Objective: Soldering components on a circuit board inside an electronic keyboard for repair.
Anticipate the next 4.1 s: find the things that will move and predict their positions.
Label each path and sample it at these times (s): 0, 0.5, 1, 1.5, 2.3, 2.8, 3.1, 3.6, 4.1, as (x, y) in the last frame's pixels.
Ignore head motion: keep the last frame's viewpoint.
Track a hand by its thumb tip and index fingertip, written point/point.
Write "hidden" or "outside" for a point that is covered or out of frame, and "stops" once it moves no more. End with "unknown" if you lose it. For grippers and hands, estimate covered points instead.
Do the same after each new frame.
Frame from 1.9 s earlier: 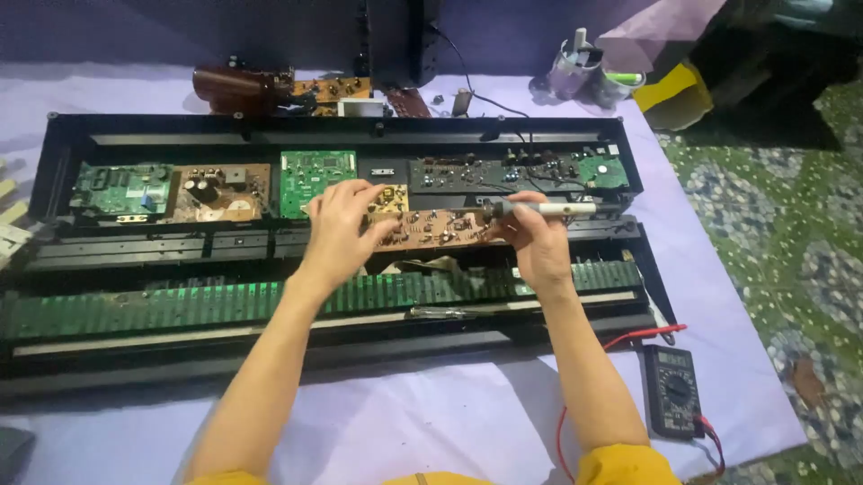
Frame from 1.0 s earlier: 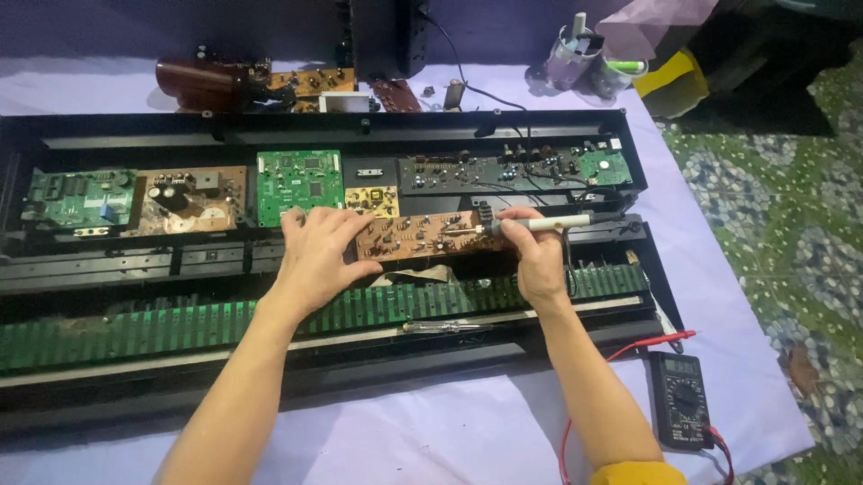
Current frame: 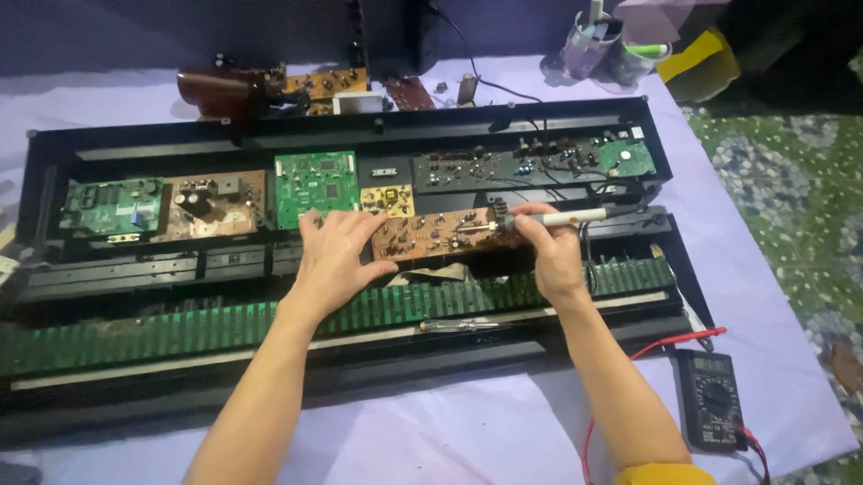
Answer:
white and grey soldering iron: (547, 220) (545, 220) (543, 222) (536, 226) (537, 233) (527, 236) (527, 235) (536, 232) (539, 230)
right hand: (516, 219)/(513, 211) (517, 219)/(513, 212) (511, 222)/(511, 210) (500, 225)/(504, 210) (498, 234)/(501, 217) (492, 237)/(494, 218) (489, 237)/(493, 218) (500, 231)/(502, 217) (503, 226)/(506, 212)

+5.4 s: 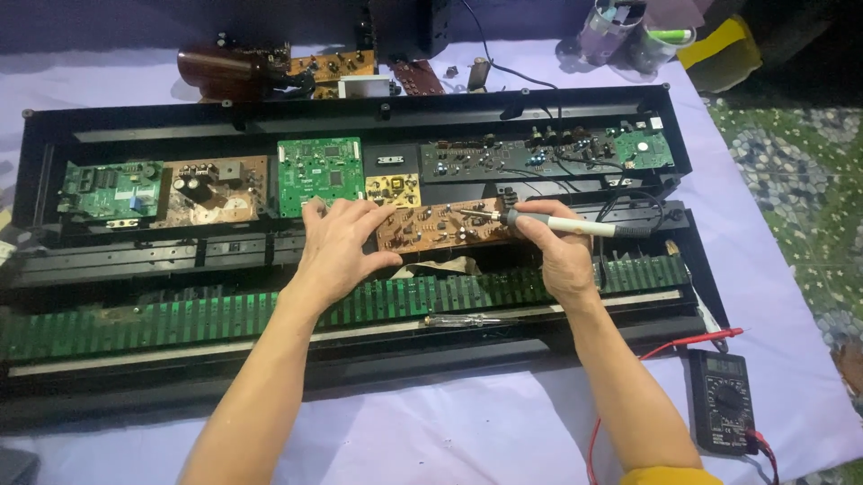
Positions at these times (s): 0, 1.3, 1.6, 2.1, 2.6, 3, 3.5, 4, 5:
white and grey soldering iron: (553, 224) (538, 234) (525, 252) (536, 242) (510, 280) (530, 252) (526, 256) (520, 261) (529, 255)
right hand: (512, 218)/(516, 203) (498, 231)/(499, 217) (485, 242)/(486, 230) (495, 233)/(497, 223) (470, 256)/(474, 247) (492, 237)/(492, 228) (488, 242)/(492, 229) (482, 247)/(485, 236) (487, 240)/(488, 229)

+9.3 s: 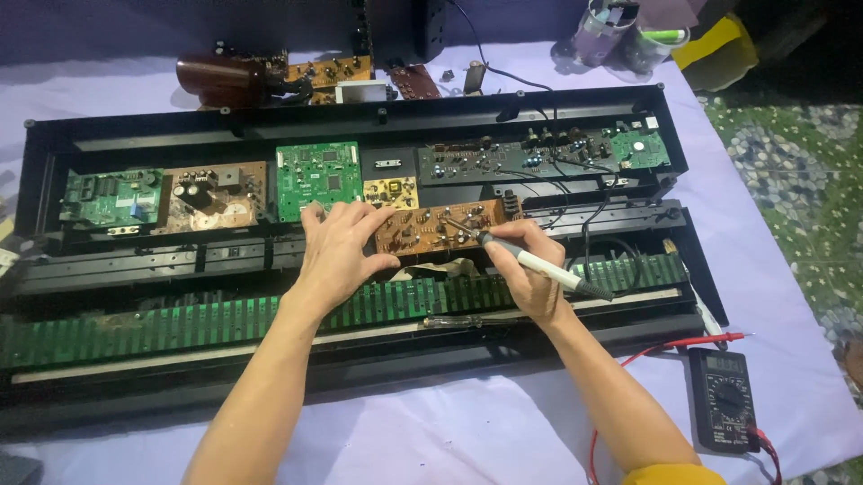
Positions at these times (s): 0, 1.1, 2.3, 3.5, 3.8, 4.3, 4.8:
white and grey soldering iron: (525, 259) (529, 257) (561, 238) (559, 238) (565, 230) (564, 241) (539, 262)
right hand: (488, 240)/(491, 232) (496, 239)/(498, 230) (526, 219)/(525, 216) (524, 218)/(523, 216) (525, 214)/(523, 213) (531, 217)/(528, 217) (510, 234)/(513, 236)

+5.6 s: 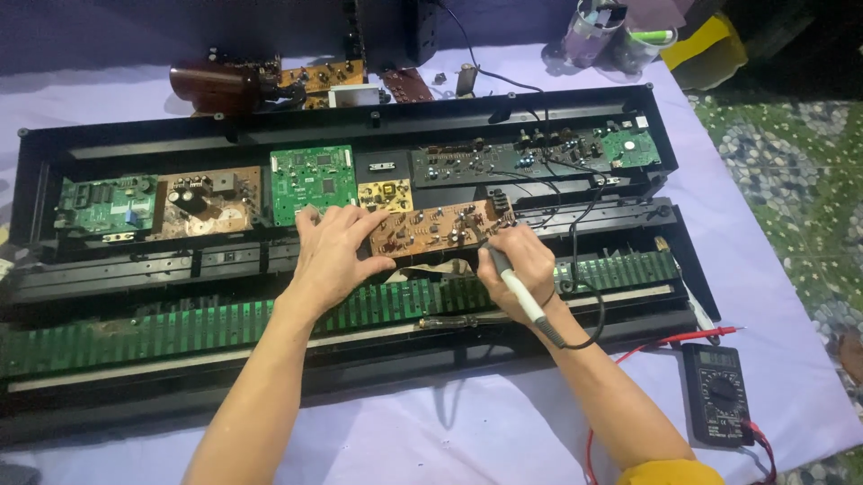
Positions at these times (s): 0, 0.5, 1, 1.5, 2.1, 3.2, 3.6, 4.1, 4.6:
white and grey soldering iron: (512, 282) (512, 284) (551, 257) (572, 220) (575, 216) (570, 215) stops
right hand: (484, 249)/(487, 247) (481, 247)/(488, 246) (511, 229)/(512, 224) (535, 208)/(537, 204) (544, 205)/(541, 212) (537, 206)/(535, 214) stops

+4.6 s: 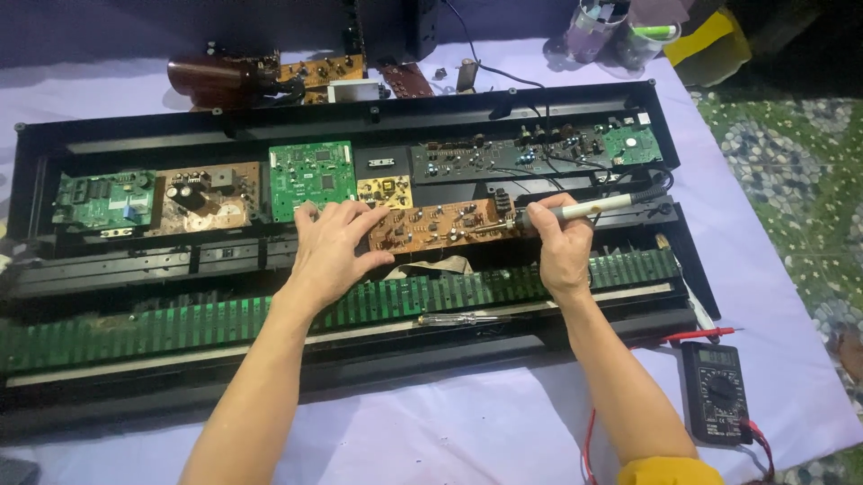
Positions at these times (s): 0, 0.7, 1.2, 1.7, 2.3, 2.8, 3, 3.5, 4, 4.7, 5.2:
white and grey soldering iron: (566, 212) (568, 214) (558, 217) (552, 219) (551, 233) (552, 232) (555, 231) (552, 232) (552, 231) (531, 245) (522, 246)
right hand: (532, 204)/(530, 213) (533, 204)/(530, 207) (517, 209)/(516, 208) (508, 212)/(508, 208) (500, 226)/(502, 218) (506, 223)/(506, 217) (508, 221)/(508, 216) (507, 222)/(507, 218) (507, 218)/(506, 216) (483, 233)/(483, 223) (479, 232)/(480, 222)

